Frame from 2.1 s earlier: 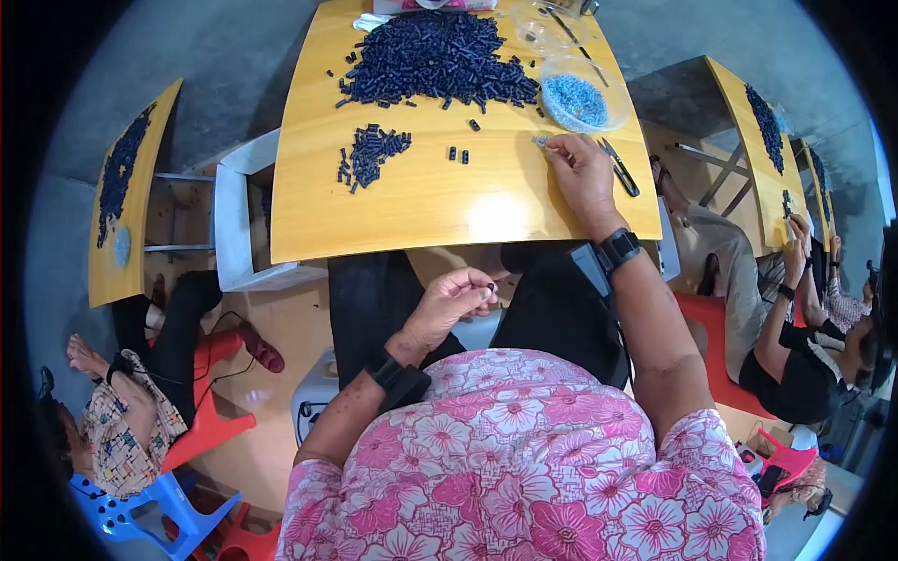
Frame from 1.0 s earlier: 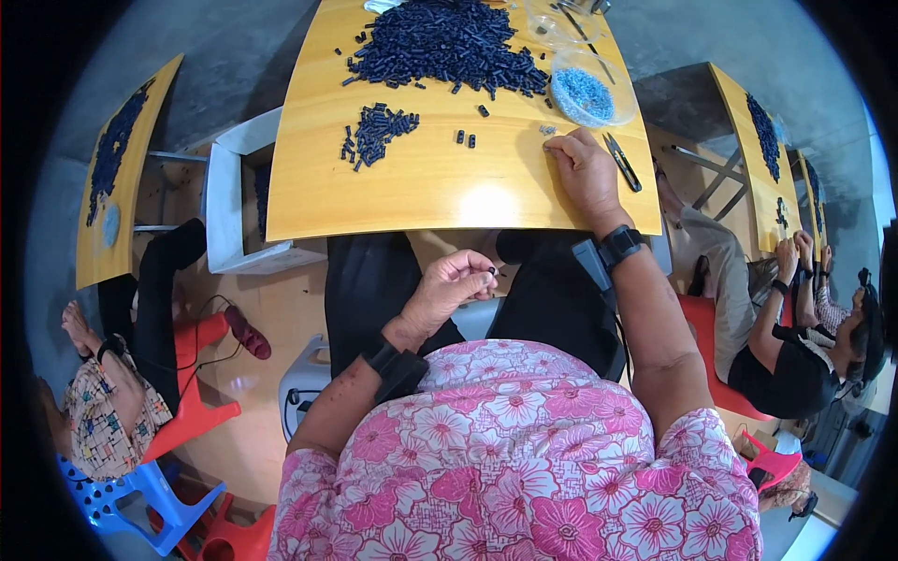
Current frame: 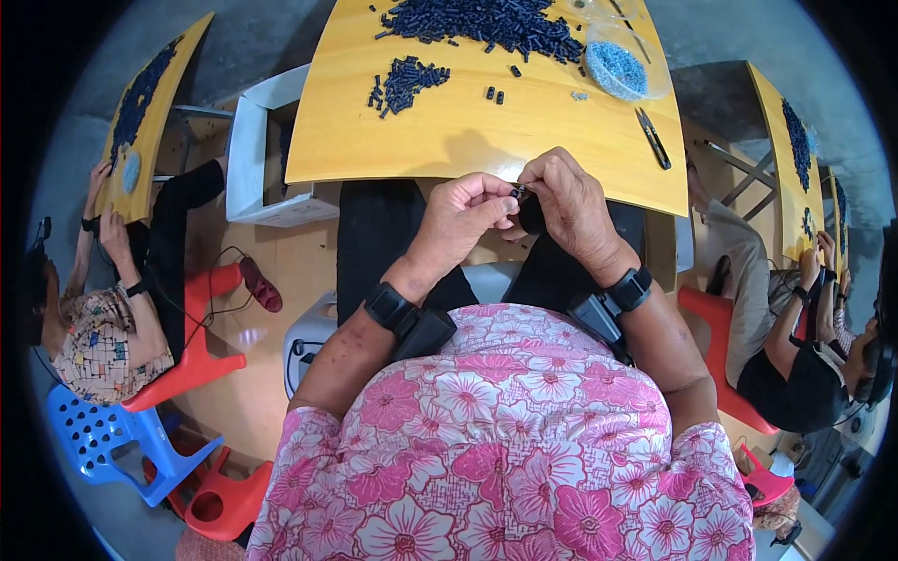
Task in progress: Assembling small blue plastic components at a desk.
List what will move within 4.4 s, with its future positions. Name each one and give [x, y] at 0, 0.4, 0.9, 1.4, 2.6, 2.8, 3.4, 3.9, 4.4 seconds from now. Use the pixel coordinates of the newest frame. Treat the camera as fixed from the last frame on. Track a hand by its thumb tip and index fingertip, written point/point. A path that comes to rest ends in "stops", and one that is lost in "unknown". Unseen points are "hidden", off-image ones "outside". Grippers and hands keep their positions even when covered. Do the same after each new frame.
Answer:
dark blue plastic sleeve: [515, 192] [515, 196] [517, 201] hidden hidden [498, 215] [505, 202] [516, 204] [513, 203]
thin dark blue plastic pin: hidden hidden hidden hidden hidden [425, 128] [521, 171] [523, 194] [518, 194]
left hand: [508, 200]/[515, 197] [509, 204]/[514, 200] [507, 201]/[513, 199] [487, 205]/[495, 203] [498, 225]/[502, 214] [490, 221]/[498, 217] [497, 208]/[503, 204] [509, 211]/[516, 207] [506, 210]/[511, 206]
right hand: [528, 209]/[528, 179] [528, 217]/[523, 184] [518, 218]/[514, 188] [510, 208]/[491, 189] [418, 136]/[403, 123] [436, 135]/[423, 123] [526, 172]/[512, 162] [531, 195]/[521, 183] [528, 194]/[518, 181]

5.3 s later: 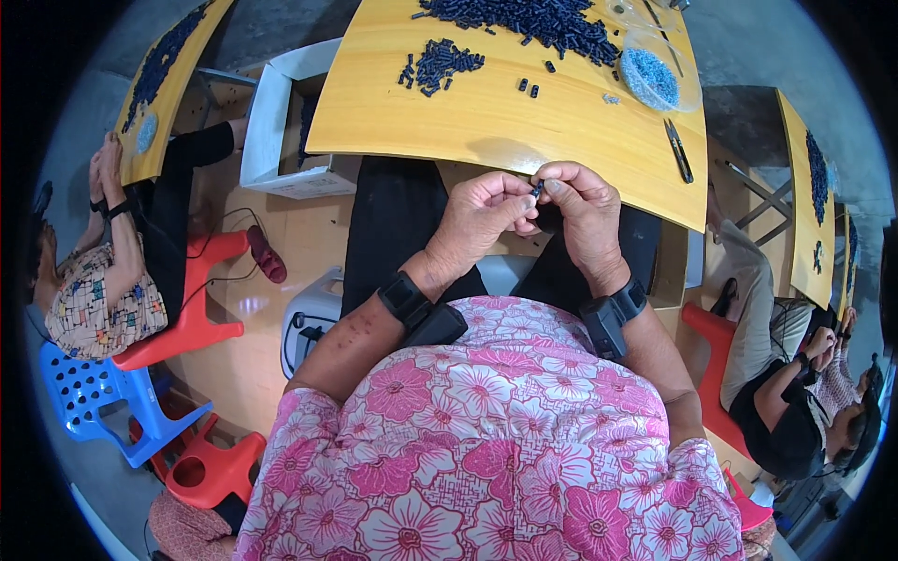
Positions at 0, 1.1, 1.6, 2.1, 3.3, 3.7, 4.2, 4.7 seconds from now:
right hand: [548, 182]/[540, 174] [548, 199]/[537, 189] [546, 194]/[534, 187] [545, 202]/[535, 191] [542, 196]/[530, 187] [541, 195]/[531, 187] [534, 200]/[527, 194] [529, 202]/[523, 196]

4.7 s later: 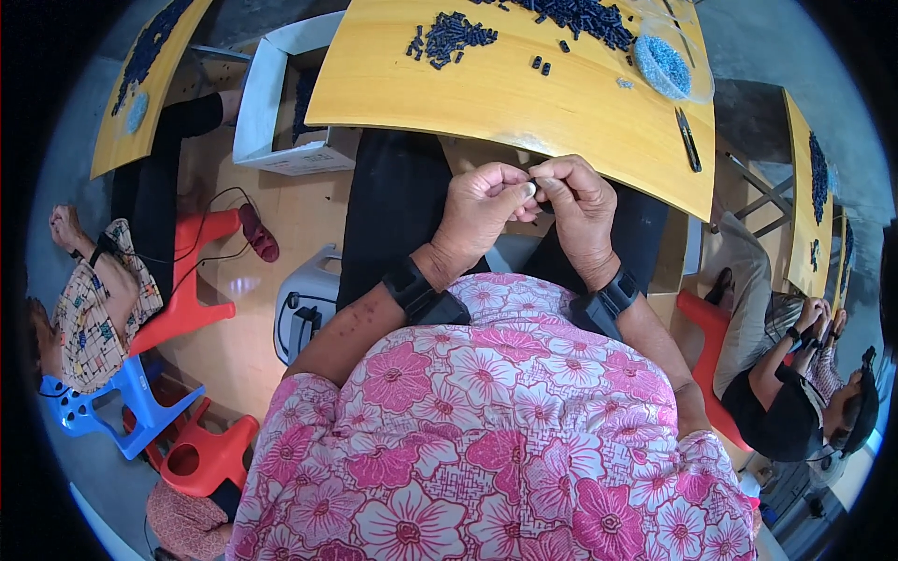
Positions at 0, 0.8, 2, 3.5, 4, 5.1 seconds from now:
left hand: [527, 188]/[534, 183] [528, 185]/[536, 183] [531, 187]/[538, 188] [527, 180]/[535, 171] [529, 186]/[536, 159] [548, 197]/[549, 171]
right hand: [540, 181]/[534, 174] [549, 180]/[538, 163] [550, 182]/[539, 170] [553, 175]/[530, 197] [547, 184]/[527, 182] [533, 197]/[527, 176]

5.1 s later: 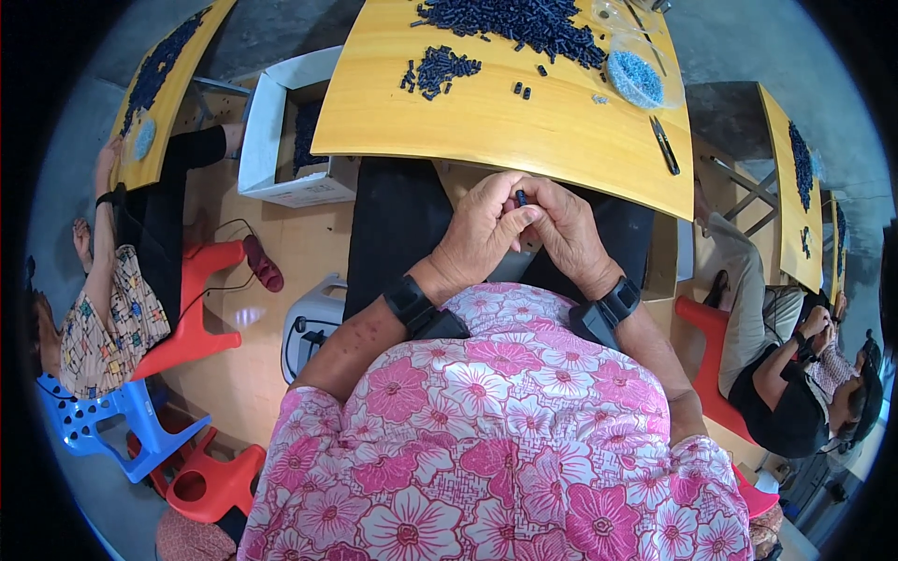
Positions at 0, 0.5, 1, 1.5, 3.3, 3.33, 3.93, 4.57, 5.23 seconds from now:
dark blue plastic sleeve: [521, 198] [645, 185] hidden hidden hidden hidden hidden hidden hidden
dark blue plastic sleeve: [526, 93] [526, 93] [526, 93] [526, 93] [519, 180] [520, 179] [516, 199] [509, 206] [510, 204]
left hand: [536, 209]/[535, 185] [514, 217]/[519, 180] [510, 229]/[522, 210] [505, 218]/[518, 199] [512, 189]/[516, 179] [511, 189]/[516, 179] [513, 206]/[521, 200] [503, 216]/[511, 209] [504, 213]/[511, 208]
right hand: [523, 211]/[516, 192] [640, 200]/[644, 179] [696, 240]/[702, 229] [591, 151]/[587, 139] [540, 184]/[531, 186] [543, 184]/[534, 183] [528, 202]/[520, 189] [614, 118]/[614, 101] [616, 118]/[614, 114]

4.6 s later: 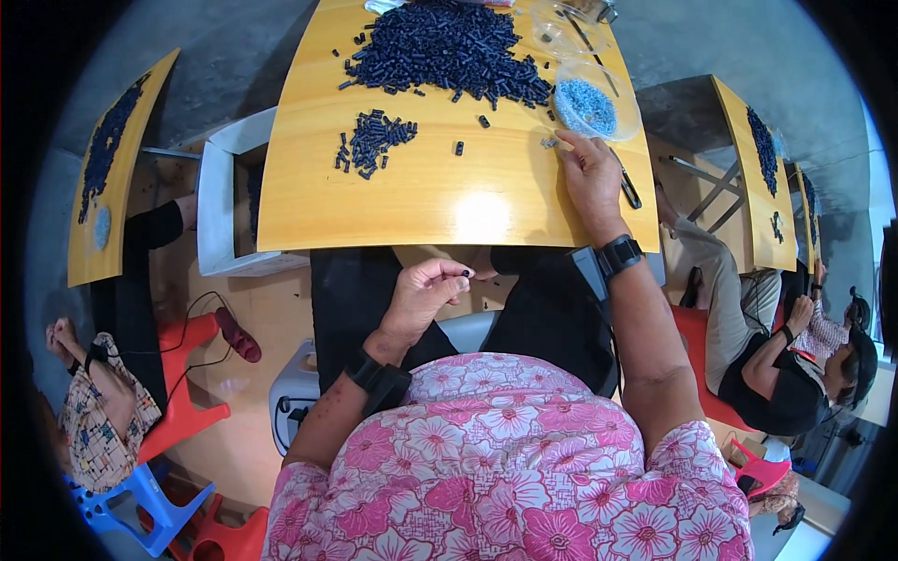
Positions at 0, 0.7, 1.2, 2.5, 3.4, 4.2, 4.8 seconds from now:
dark blue plastic sleeve: [466, 273] [467, 271] [464, 272] [490, 271] [484, 265] [481, 213] [479, 209]
tiny light blue ring: hidden [555, 146] hidden hidden hidden [493, 209] [485, 211]
left hand: [462, 282]/[469, 273] [462, 279]/[468, 272] [461, 280]/[468, 271] [487, 283]/[495, 275] [483, 280]/[489, 271] [476, 224]/[478, 218] [475, 222]/[474, 217]
right hand: [566, 154]/[564, 135] [568, 154]/[565, 150] [571, 173]/[572, 170] [518, 259]/[506, 252] [521, 248]/[494, 241] [503, 208]/[493, 191] [495, 213]/[486, 189]

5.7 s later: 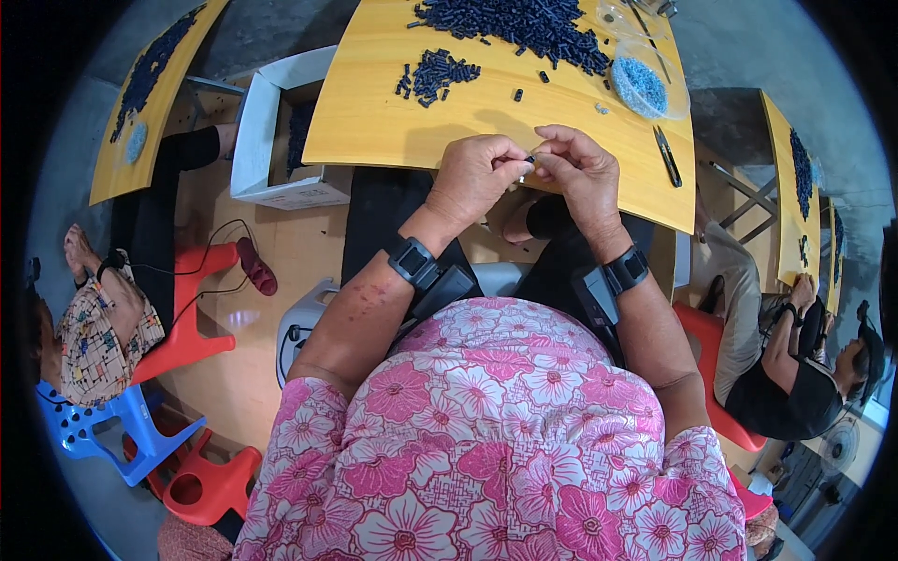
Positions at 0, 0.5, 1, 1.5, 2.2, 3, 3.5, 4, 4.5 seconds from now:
dark blue plastic sleeve: [529, 160] [529, 157] [528, 158] hidden hidden [486, 179] [505, 163] [518, 170] [527, 182]
thin dark blue plastic pin: hidden hidden hidden hidden hidden [508, 143] [537, 144] [542, 154] [532, 176]
left hand: [523, 167]/[520, 164] [522, 166]/[520, 163] [522, 164]/[523, 163] [520, 163]/[518, 163] [493, 199]/[493, 192] [482, 186]/[484, 182] [503, 167]/[503, 168] [515, 176]/[516, 176] [523, 187]/[528, 187]
right hand: [544, 160]/[538, 133] [541, 160]/[533, 138] [542, 166]/[540, 142] [542, 173]/[534, 162] [471, 108]/[458, 97] [515, 144]/[512, 135] [542, 155]/[540, 150] [546, 162]/[544, 155] [539, 193]/[535, 177]

